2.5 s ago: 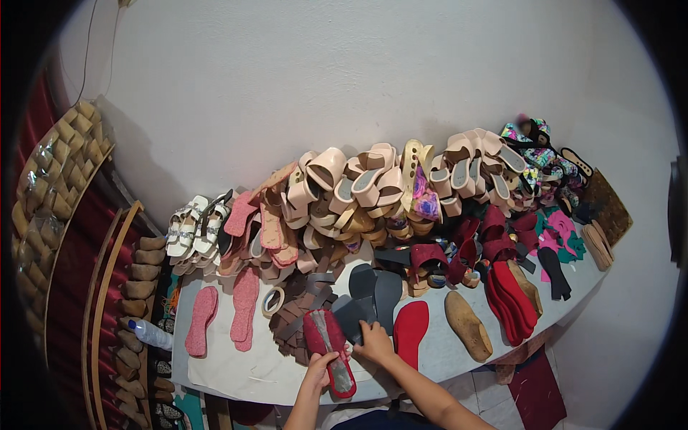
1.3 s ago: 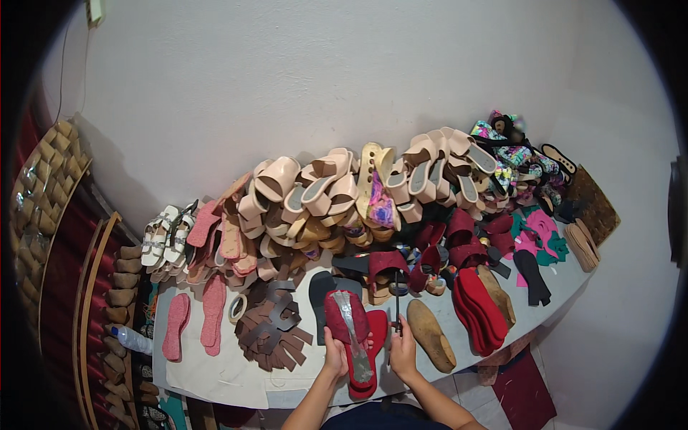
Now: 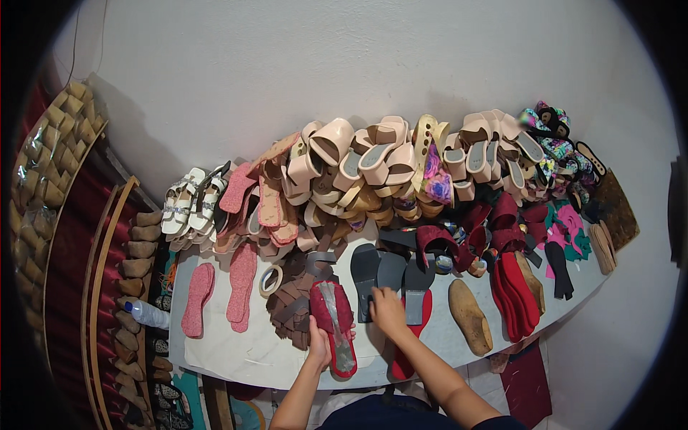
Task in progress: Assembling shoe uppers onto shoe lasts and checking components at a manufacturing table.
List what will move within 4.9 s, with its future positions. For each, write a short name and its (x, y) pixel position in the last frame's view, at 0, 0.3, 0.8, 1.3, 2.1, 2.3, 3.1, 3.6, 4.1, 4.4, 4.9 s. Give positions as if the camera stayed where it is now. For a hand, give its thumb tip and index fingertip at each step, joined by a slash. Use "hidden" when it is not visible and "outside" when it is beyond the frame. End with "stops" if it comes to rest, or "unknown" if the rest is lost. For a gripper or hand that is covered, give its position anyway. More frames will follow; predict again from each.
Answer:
red sandal with maroon strap: (335, 327) (334, 325) (329, 328) (337, 331) (354, 325) (367, 324) (525, 286) (529, 284) (536, 281) (537, 281) (536, 274)
dark gray outsole: (390, 276) (390, 276) (390, 276) (387, 285) (397, 306) (389, 293) (398, 294) stops
left hand: (308, 315)/(345, 316) (308, 314)/(343, 314) (304, 316)/(340, 318) (312, 317)/(347, 319) (326, 311)/(364, 313) (341, 309)/(379, 310) (510, 270)/(528, 278) (520, 269)/(532, 275) (529, 265)/(539, 273) (533, 269)/(539, 272) (539, 269)/(538, 266)
right hand: (375, 303)/(381, 285) (360, 302)/(369, 289) (352, 320)/(361, 302) (377, 305)/(388, 291) (398, 305)/(399, 295) (402, 302)/(401, 289) (545, 272)/(550, 267) (544, 270)/(556, 264) (558, 264)/(555, 258) (551, 272)/(552, 261) (543, 279)/(552, 261)

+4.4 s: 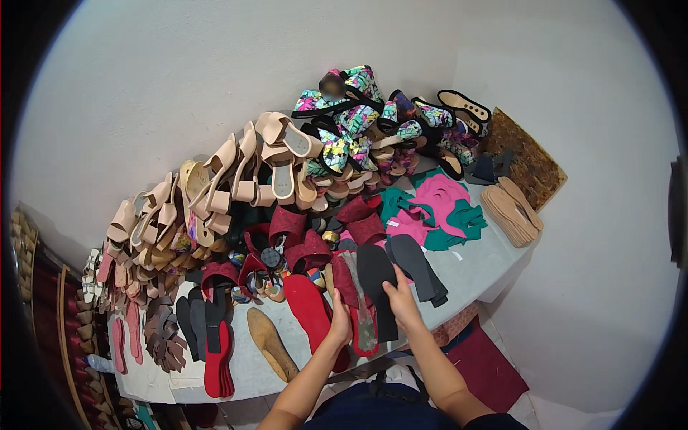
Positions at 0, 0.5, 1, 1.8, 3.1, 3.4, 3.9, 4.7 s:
red sandal with maroon strap: (353, 301) (340, 295) (336, 295) (349, 295) (357, 298) (351, 297) (357, 298) (357, 304)
black outsole: (377, 288) (361, 293) (354, 291) (368, 300) (376, 301) (370, 299) (374, 300) (375, 306)
left hand: (334, 289)/(363, 287) (334, 292)/(353, 281) (356, 296)/(357, 285) (382, 317)/(373, 291) (384, 321)/(388, 304) (365, 332)/(378, 316) (366, 336)/(374, 329) (365, 341)/(373, 334)
right hand: (384, 283)/(393, 265) (367, 296)/(382, 269) (366, 288)/(376, 264) (360, 233)/(366, 242) (353, 224)/(363, 237) (355, 222)/(360, 236) (372, 225)/(367, 241) (380, 224)/(369, 247)

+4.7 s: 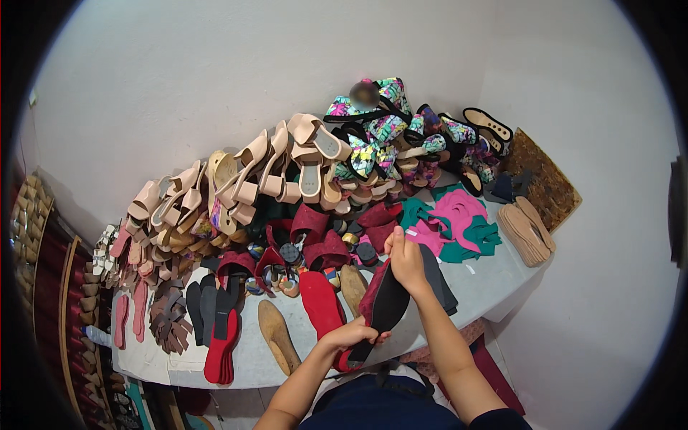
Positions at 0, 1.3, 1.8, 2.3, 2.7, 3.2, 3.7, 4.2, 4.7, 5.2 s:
red sandal with maroon strap: (370, 303) (329, 299) (302, 294) (256, 302) (243, 320) (265, 328) (263, 322) (305, 305) (318, 300) (336, 307)
black outsole: (388, 304) (344, 301) (310, 297) hidden hidden hidden hidden hidden hidden hidden
round silver and gold heel: (350, 240) (350, 240) (350, 240) (350, 240) (350, 240) (350, 240) (350, 240) (350, 240) (359, 237) (389, 306)
left hand: (373, 341)/(382, 335) (328, 350)/(332, 309) (297, 347)/(300, 317) (258, 340)/(246, 317) (235, 337)/(258, 328) (260, 342)/(272, 339) (242, 333)/(273, 326) (300, 318)/(312, 311) (316, 317)/(325, 310) (337, 323)/(345, 312)
right hand: (400, 227)/(387, 249) (342, 224)/(341, 240) (324, 228)/(320, 242) (261, 268)/(272, 273) (247, 277)/(255, 278) (263, 290)/(273, 287) (267, 281)/(276, 275) (307, 256)/(312, 254) (361, 243)/(365, 229) (394, 299)/(395, 291)

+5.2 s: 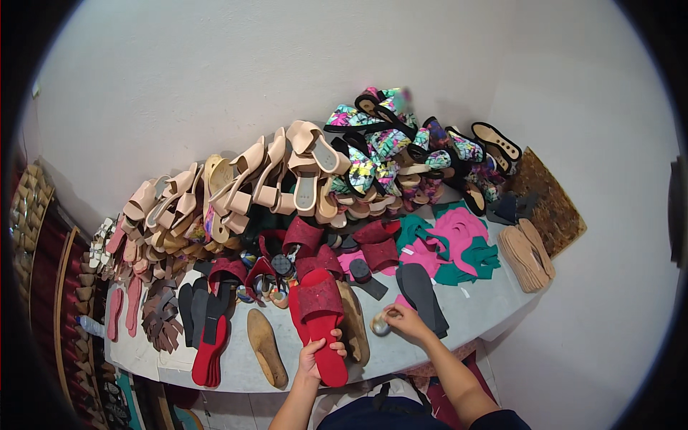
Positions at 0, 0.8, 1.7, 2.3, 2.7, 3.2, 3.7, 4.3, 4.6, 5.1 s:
red sandal with maroon strap: (324, 325) (345, 369) (398, 324) (391, 316) (389, 318) stops
round silver and gold heel: (380, 324) (397, 345) hidden hidden hidden hidden hidden hidden hidden hidden
left hand: (323, 341)/(332, 330) (342, 384)/(352, 371) (399, 345)/(395, 339) (392, 347)/(389, 345) (393, 349)/(386, 347) (393, 348)/(385, 346) (394, 349)/(386, 345) (397, 357)/(387, 348) (394, 362)/(387, 353) (391, 359)/(385, 349)
right hand: (385, 318)/(386, 309) (388, 353)/(395, 340) (393, 278)/(389, 278) (387, 273)/(385, 272) (387, 277)/(388, 274) (408, 341)/(405, 335) (410, 350)/(408, 339) (407, 356)/(407, 347) (407, 360)/(410, 352) (402, 361)/(405, 349)

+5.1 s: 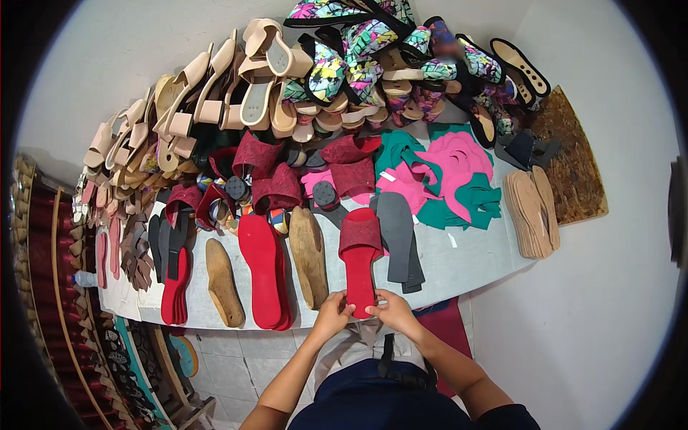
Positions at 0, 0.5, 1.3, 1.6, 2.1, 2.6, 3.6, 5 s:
red sandal with maroon strap: (360, 261) (358, 259) (357, 260) (358, 259) (357, 257) (357, 260) (345, 266) outside
left hand: (354, 306)/(349, 292) (352, 301)/(351, 291) (351, 305)/(352, 298) (353, 307)/(351, 297) (361, 303)/(355, 303) (360, 301)/(358, 299) (365, 315)/(357, 299) outside
right hand: (366, 310)/(373, 294) (365, 306)/(371, 291) (366, 303)/(370, 296) (365, 304)/(371, 296) (365, 303)/(369, 291) (368, 303)/(371, 292) (367, 249)/(365, 258) outside/(169, 418)

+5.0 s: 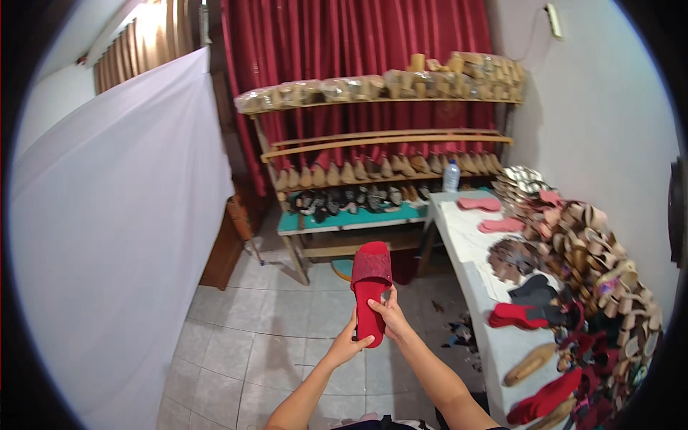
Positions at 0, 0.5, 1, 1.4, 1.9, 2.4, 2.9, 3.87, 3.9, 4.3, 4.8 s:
red sandal with maroon strap: (371, 292) (320, 252) (308, 190) (296, 161) (286, 139) stops
left hand: (375, 339)/(357, 308) (331, 291)/(316, 273) (318, 219)/(304, 208) (303, 183)/(291, 174) (288, 144)/(282, 143) (288, 142)/(286, 145) (288, 146)/(280, 150) (286, 152)/(279, 148) (286, 152)/(279, 148) (310, 170)/(310, 161) (389, 243)/(402, 237)
right hand: (371, 300)/(387, 282) (321, 260)/(331, 244) (310, 196)/(316, 187) (297, 166)/(303, 158) (286, 136)/(291, 134) (288, 141)/(287, 143) (287, 146)/(286, 148) (293, 148)/(295, 144) (292, 150)/(294, 145) (307, 167)/(310, 158) (393, 246)/(406, 242)

